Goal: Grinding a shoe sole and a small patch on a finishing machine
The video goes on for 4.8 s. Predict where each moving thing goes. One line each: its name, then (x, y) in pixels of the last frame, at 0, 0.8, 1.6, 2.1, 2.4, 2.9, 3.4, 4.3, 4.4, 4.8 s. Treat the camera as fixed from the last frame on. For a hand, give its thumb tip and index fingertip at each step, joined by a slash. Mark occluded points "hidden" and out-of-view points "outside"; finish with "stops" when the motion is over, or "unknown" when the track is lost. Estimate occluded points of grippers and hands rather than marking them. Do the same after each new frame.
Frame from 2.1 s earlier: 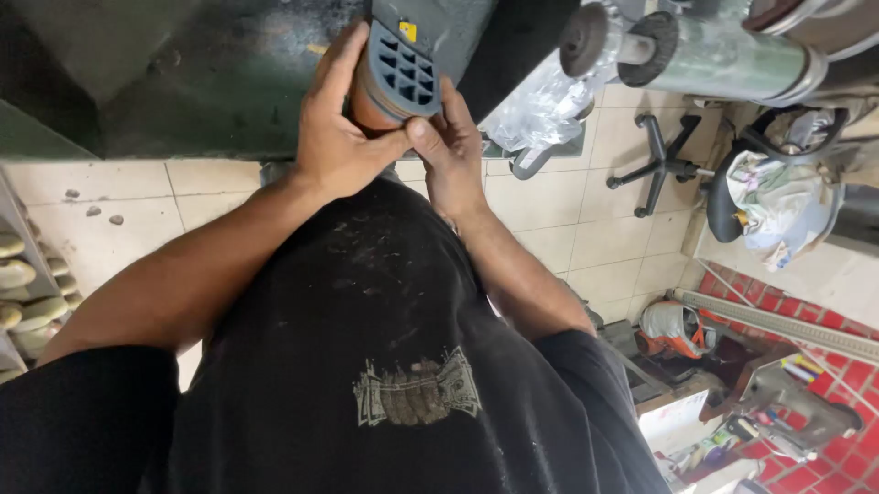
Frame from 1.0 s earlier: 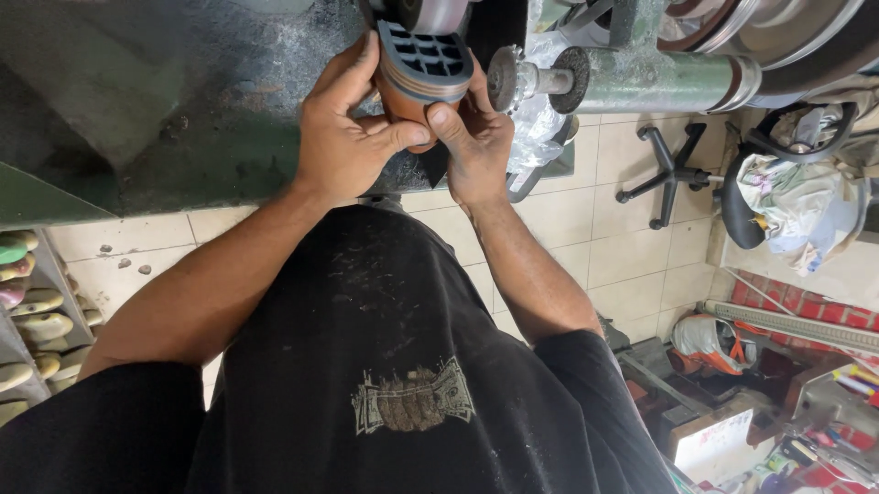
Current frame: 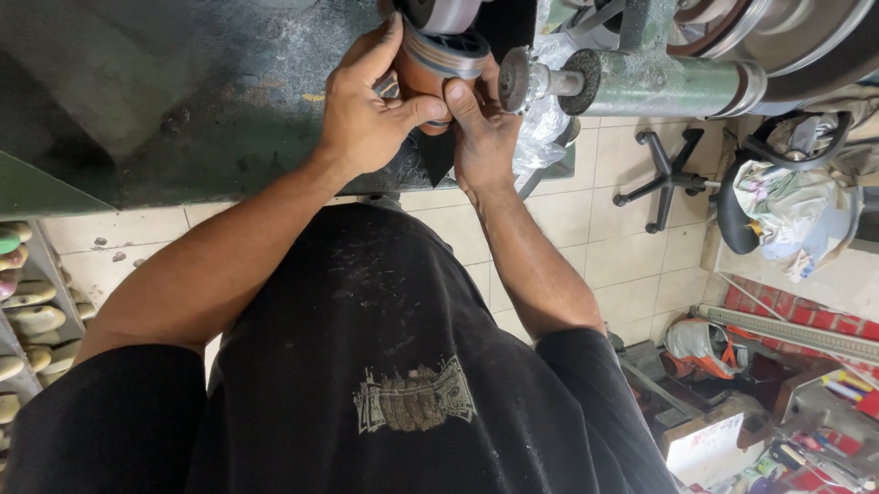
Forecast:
brown leather shoe with dark sole: (441, 66) (418, 71) (409, 54) (408, 51) (407, 59) (392, 46) (399, 49) (391, 58) (389, 56) (384, 47)
left hand: (440, 104)/(399, 14) (419, 137)/(368, 43) (412, 107)/(358, 25) (415, 101)/(362, 18) (409, 127)/(354, 38) (400, 98)/(346, 9) (402, 100)/(348, 14) (390, 116)/(334, 27) (390, 116)/(334, 24) (393, 96)/(336, 4)
right hand: (454, 87)/(468, 44) (430, 126)/(457, 62) (428, 88)/(446, 37) (428, 84)/(450, 38) (428, 107)/(449, 50) (412, 73)/(419, 34) (418, 76)/(425, 33) (409, 97)/(433, 37) (408, 93)/(429, 37) (403, 70)/(412, 33)

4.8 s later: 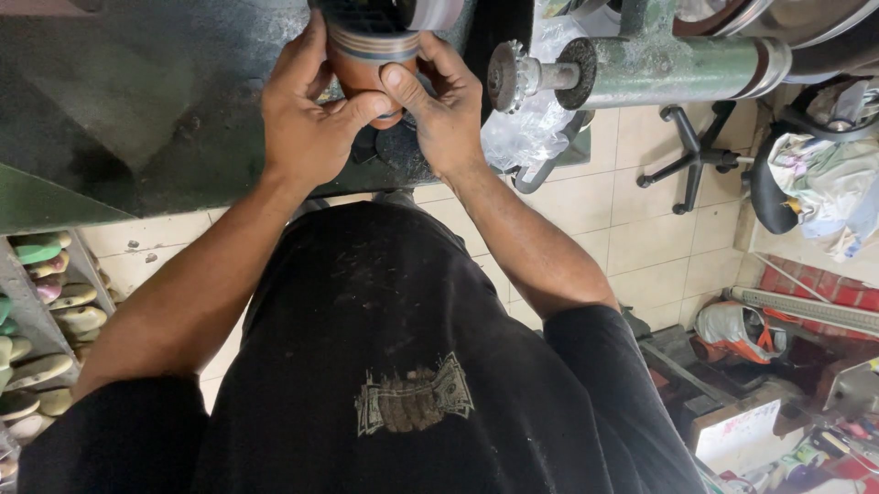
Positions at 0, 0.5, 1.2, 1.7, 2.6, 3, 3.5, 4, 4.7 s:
brown leather shoe with dark sole: (371, 48) (399, 46) (385, 54) (387, 75) (367, 50) (385, 42) (437, 65) (380, 139) (361, 209)
left hand: (384, 97)/(319, 8) (409, 88)/(351, 9) (395, 102)/(329, 15) (398, 139)/(331, 45) (375, 104)/(308, 16) (398, 90)/(340, 0) (452, 109)/(397, 22) (313, 160)/(223, 99) (267, 209)/(271, 163)
right hand: (390, 72)/(398, 32) (420, 64)/(429, 34) (402, 75)/(408, 32) (411, 121)/(433, 53) (386, 79)/(399, 30) (402, 59)/(405, 57) (455, 81)/(458, 41) (466, 191)/(460, 137) (382, 271)/(385, 216)

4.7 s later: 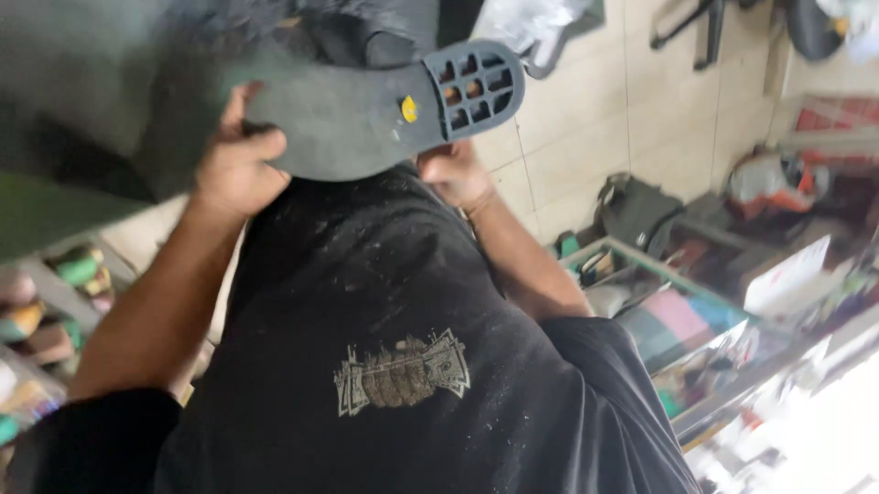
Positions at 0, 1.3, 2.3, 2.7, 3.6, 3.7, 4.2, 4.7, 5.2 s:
brown leather shoe with dark sole: (380, 114) (671, 61) (690, 88) (731, 44) outside outside outside outside outside
left hand: (282, 140)/(269, 87) (332, 243)/(333, 245) (656, 137)/(624, 87) (715, 95)/(677, 49) outside outside outside outside outside
right hand: (422, 175)/(409, 115) (683, 62)/(682, 52) (660, 80)/(658, 63) (736, 29)/(730, 16) outside outside outside outside outside

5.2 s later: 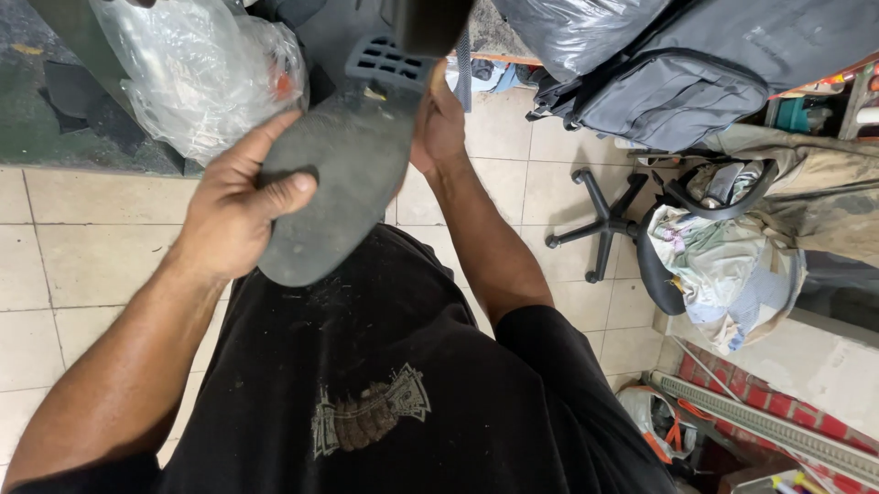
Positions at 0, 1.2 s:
brown leather shoe with dark sole: (352, 151) (370, 158)
left hand: (316, 185)/(297, 109) (333, 187)/(319, 109)
right hand: (444, 62)/(384, 44) (462, 69)/(404, 55)

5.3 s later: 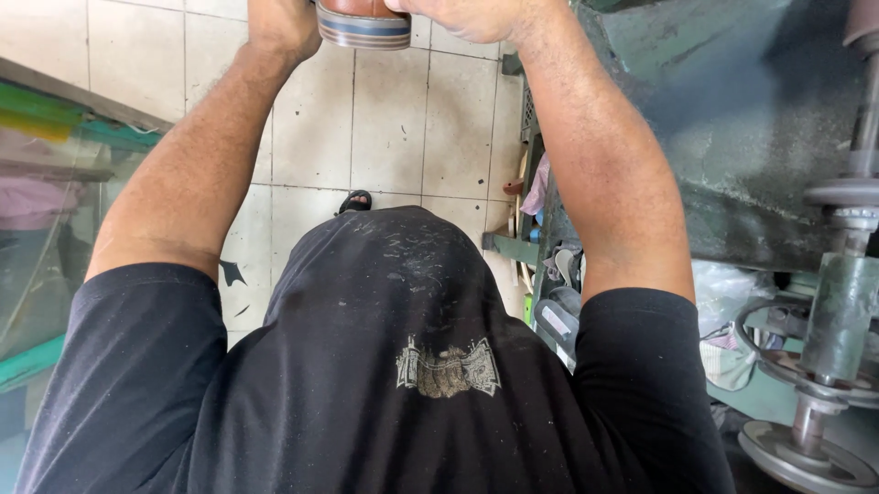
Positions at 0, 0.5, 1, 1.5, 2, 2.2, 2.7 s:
brown leather shoe with dark sole: (364, 16) (381, 14) (396, 12) (513, 57) (690, 78) (729, 80) (768, 101)

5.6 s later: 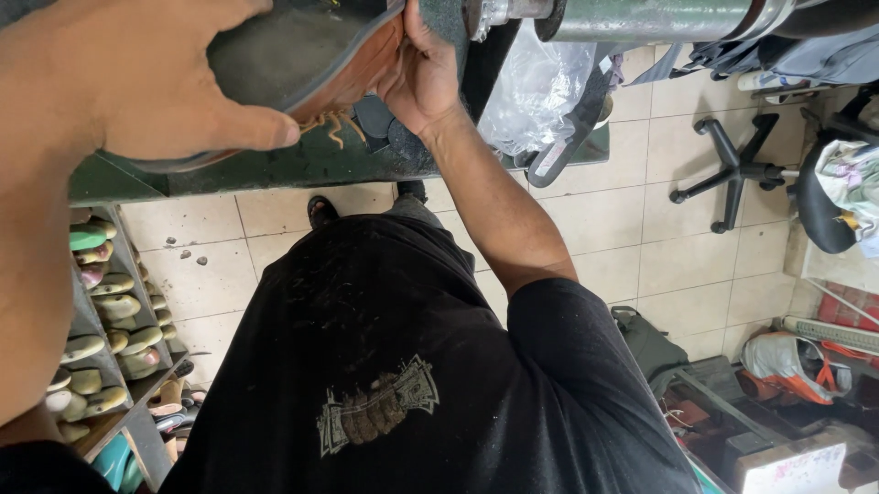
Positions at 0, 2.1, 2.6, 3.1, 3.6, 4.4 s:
brown leather shoe with dark sole: (305, 69) (316, 54) (312, 72) (315, 51) (321, 45) (358, 83)
right hand: (414, 12)/(376, 5) (416, 1)/(381, 6) (415, 13)/(365, 5) (409, 2)/(368, 1) (416, 1)/(374, 2) (353, 126)/(403, 63)

